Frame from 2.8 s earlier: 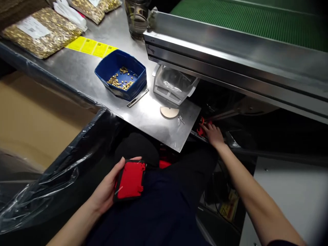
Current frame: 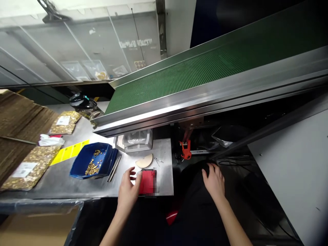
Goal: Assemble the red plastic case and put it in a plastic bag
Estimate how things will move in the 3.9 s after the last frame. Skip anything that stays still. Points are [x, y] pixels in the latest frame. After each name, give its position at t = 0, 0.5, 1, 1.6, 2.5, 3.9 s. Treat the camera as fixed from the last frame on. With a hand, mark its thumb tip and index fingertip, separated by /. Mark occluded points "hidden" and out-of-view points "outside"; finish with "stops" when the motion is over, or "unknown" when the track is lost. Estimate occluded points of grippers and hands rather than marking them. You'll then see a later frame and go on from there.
red plastic case: [147, 182] [147, 182] [147, 182] [147, 182] [147, 182] [162, 226]
clear plastic bag: hidden hidden hidden [139, 174] [145, 225] [155, 203]
right hand: [206, 169]/[208, 163] [208, 169]/[209, 164] [207, 168]/[208, 164] [128, 207]/[138, 201] [161, 230]/[154, 221] [167, 230]/[171, 237]

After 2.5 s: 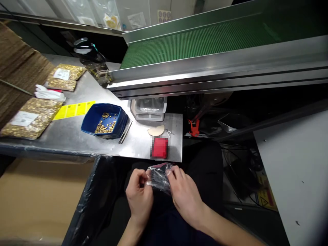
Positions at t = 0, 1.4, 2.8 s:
red plastic case: [160, 148] [176, 178] [167, 183]
clear plastic bag: [159, 177] [168, 162] [167, 181]
left hand: [148, 174]/[147, 180] [159, 174]/[161, 176] [158, 169]/[157, 173]
right hand: [172, 182]/[166, 175] [179, 182]/[181, 188] [173, 205]/[174, 204]

